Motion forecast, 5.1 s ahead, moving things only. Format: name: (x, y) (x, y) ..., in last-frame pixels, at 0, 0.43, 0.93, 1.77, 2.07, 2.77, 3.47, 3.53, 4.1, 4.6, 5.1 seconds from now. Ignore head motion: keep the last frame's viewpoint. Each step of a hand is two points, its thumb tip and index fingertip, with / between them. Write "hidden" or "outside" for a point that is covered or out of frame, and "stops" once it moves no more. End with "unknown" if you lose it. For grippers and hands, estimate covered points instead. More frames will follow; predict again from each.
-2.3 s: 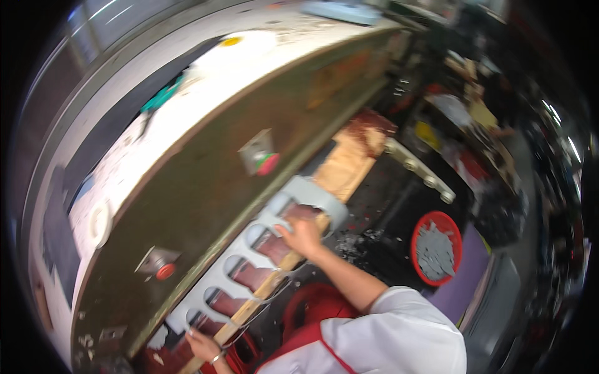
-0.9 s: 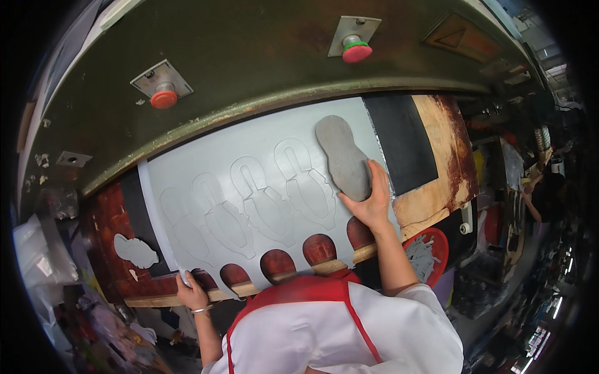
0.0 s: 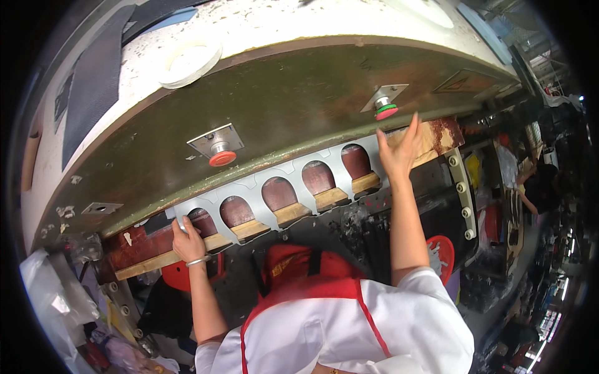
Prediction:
sole-shaped metal cutting die: (378, 178) (378, 178) (382, 215) (444, 215) stops
large gray sheet with cut-out holes: (276, 178) (288, 195) (301, 236) (328, 224) (337, 234) (325, 237) (326, 243) (325, 243) (322, 238) (321, 238) (319, 232)
sliding wooden press table: (285, 192) (285, 186) (288, 179) stops
stack of gray cut shoe uppers: hidden hidden hidden (381, 222) (378, 223) (345, 253) (244, 201) (283, 205) (323, 246) (254, 261) (281, 261)
left hand: (184, 216)/(182, 219) (186, 242)/(193, 246) (201, 293)/(193, 288) (386, 332)/(397, 334) (386, 257)/(406, 250) (356, 278)/(379, 275) (295, 282)/(298, 269) (302, 281)/(327, 274) (335, 284)/(338, 269) (276, 298)/(294, 296) (298, 288)/(292, 277)
right hand: (382, 129)/(418, 115) (394, 164)/(391, 170) (368, 223)/(385, 194) (407, 242)/(409, 220) (421, 255)/(413, 231) (389, 245)/(386, 263) (376, 281)/(378, 276) (367, 285)/(369, 281) (363, 264)/(361, 282) (331, 301)/(331, 298) (324, 291)/(327, 292)

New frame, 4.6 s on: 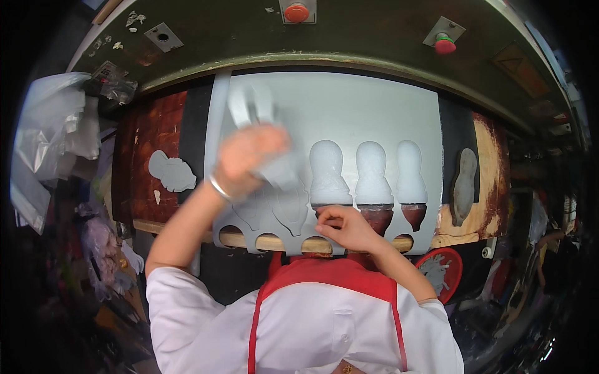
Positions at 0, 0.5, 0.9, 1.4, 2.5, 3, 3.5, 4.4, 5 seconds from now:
large gray sheet with cut-out holes: (332, 161) (333, 158) (326, 164) (325, 157) (331, 154) (338, 145) stops
stack of gray cut shoe uppers: (262, 131) (283, 169) (215, 111) (246, 167) (179, 163) (182, 168) (271, 188) (458, 329) (428, 365)
bunch of gray inner offcuts: hidden hidden hidden hidden hidden hidden hidden (440, 331) (459, 337)
left hand: (263, 160)/(283, 142) (289, 184)/(289, 163) (207, 133)/(210, 116) (246, 184)/(246, 169) (197, 179)/(190, 160) (141, 157)/(153, 145) (249, 202)/(253, 161) (434, 335)/(445, 330) (455, 339)/(465, 335)
right hand: (318, 229)/(320, 228) (315, 216)/(317, 219) (276, 229)/(281, 229) (284, 212)/(287, 217) (303, 213)/(301, 214) (222, 181)/(228, 151) (257, 197)/(286, 187) (454, 340)/(446, 326) (426, 365)/(425, 355)

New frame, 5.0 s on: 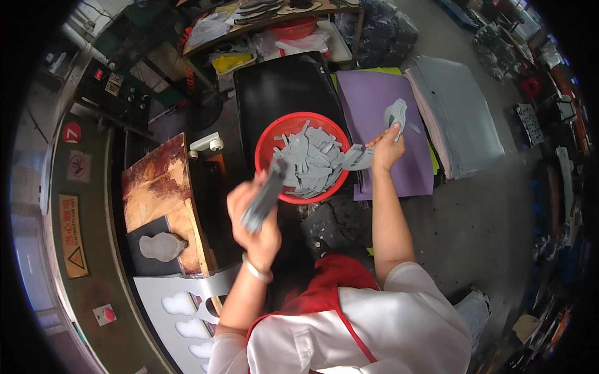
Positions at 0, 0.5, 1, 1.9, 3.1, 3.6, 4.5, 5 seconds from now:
sole-shaped metal cutting die: (163, 246) (163, 246) (163, 246) (163, 246) (156, 261) (155, 281) outside outside
large gray sheet with cut-out holes: (185, 318) (185, 318) (185, 318) (185, 318) (213, 334) (216, 321) (209, 324) (201, 328)
sliding wooden press table: (173, 271) (173, 271) (173, 271) (173, 271) (173, 271) (173, 271) (223, 346) (212, 341)
stack of gray cut shoe uppers: (395, 120) (287, 195) (221, 339) outside outside stops
left hand: (270, 201)/(257, 186) (253, 206)/(225, 166) (224, 370)/(188, 341) outside outside outside outside outside
right hand: (397, 123)/(382, 131) (312, 182)/(290, 184) (251, 359)/(231, 358) (206, 349)/(211, 347) (193, 238)/(179, 229) (178, 255)/(162, 240) (157, 336)/(139, 320) (118, 294)/(106, 270)

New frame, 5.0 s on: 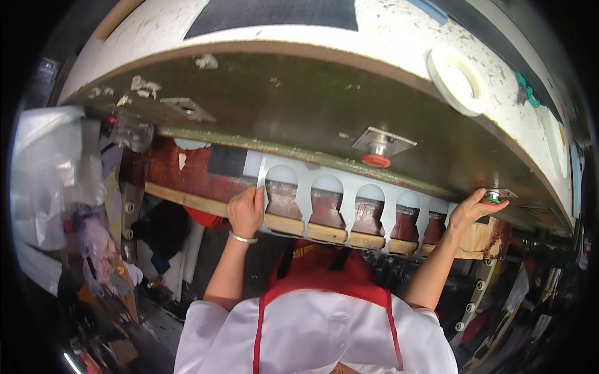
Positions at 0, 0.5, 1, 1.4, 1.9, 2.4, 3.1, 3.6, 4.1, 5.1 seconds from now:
sole-shaped metal cutting die: (270, 211) (270, 211) (277, 205) (332, 216) (337, 184) (333, 188) (326, 195) (375, 229) (386, 197) (386, 197)
large gray sheet with cut-out holes: (351, 201) (368, 179) (353, 215) (355, 226) (353, 215) (344, 200) (352, 225) (344, 235) (351, 217) (346, 208)
sliding wooden press table: (328, 206) (318, 149) (310, 194) (333, 211) (331, 214) (333, 209) (334, 222) (329, 230) (330, 217) (332, 212)
left hand: (261, 186)/(255, 197) (273, 190)/(269, 195) (261, 258)/(254, 258) (257, 265)/(250, 270) (251, 219)/(246, 226) (248, 180)/(246, 189) (242, 246)/(236, 247) (244, 273)/(237, 271) (246, 232)/(238, 232) (235, 216)/(232, 224)
right hand: (484, 189)/(505, 203) (401, 232)/(404, 230) (290, 224)/(301, 194) (328, 248)/(347, 221) (492, 184)/(517, 198) (423, 211)/(442, 204) (312, 228)/(337, 193) (355, 254)/(395, 231) (483, 187)/(506, 200) (421, 242)/(421, 238)

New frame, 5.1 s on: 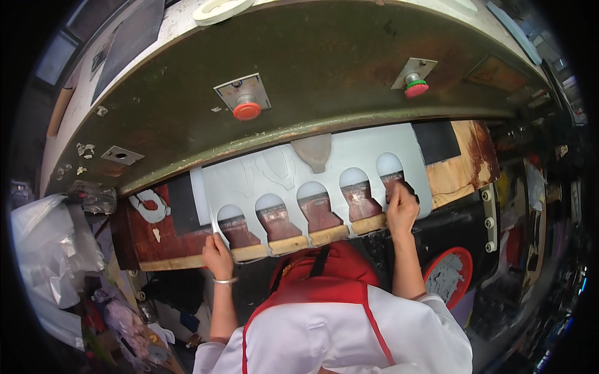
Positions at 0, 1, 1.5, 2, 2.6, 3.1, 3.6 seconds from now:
sole-shaped metal cutting die: (313, 151) (363, 159) (353, 147) (346, 138) (352, 192) (390, 170) hidden
large gray sheet with cut-out holes: (314, 185) (319, 201) (313, 181) (311, 179) (311, 218) (310, 213) (293, 188)
sliding wooden press table: (314, 196) (313, 209) (312, 192) (314, 189) (311, 218) (314, 217) (306, 196)
left hand: (216, 233)/(218, 242) (231, 266)/(232, 274) (204, 205)/(206, 216) (202, 222)/(208, 231) (214, 298)/(225, 307) (215, 290)/(224, 288) (193, 224)/(204, 231)
right hand: (393, 183)/(392, 179) (365, 179)/(398, 144) (390, 99)/(438, 91) (374, 186)/(375, 194) (348, 226)/(374, 201) (390, 206)/(418, 171) (387, 83)/(443, 73)

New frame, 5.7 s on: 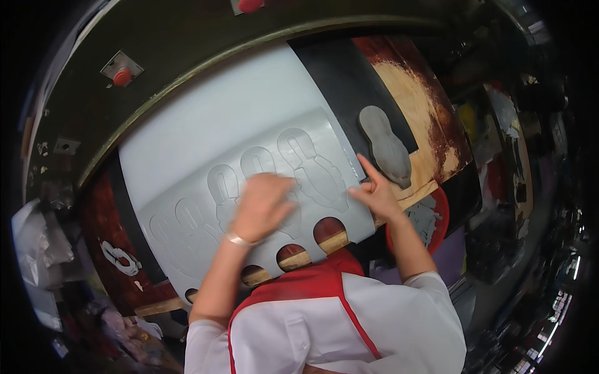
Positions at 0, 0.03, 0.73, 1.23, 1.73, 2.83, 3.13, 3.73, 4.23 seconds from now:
large gray sheet with cut-out holes: (257, 201) (256, 200) (264, 202) (246, 216) (245, 223) (240, 230) (239, 233) (235, 236) (225, 243)
bunch of gray cut shoe uppers: (314, 168) (314, 168) (170, 129) (272, 203) (111, 147) (211, 244) (216, 244) (156, 246) (150, 241)
left hand: (262, 205)/(258, 182) (295, 209)/(297, 183) (112, 141)/(120, 118) (274, 230)/(295, 220) (113, 167)/(118, 146) (221, 270)/(231, 264) (229, 276)/(235, 265) (167, 272)/(165, 261) (141, 248)/(142, 239)
right hand: (352, 193)/(361, 158) (354, 192)/(361, 157) (335, 215)/(335, 198) (320, 224)/(320, 225) (294, 246)/(297, 239) (262, 263)/(266, 256) (244, 234)/(255, 263) (219, 291)/(227, 289) (216, 270)/(218, 269)

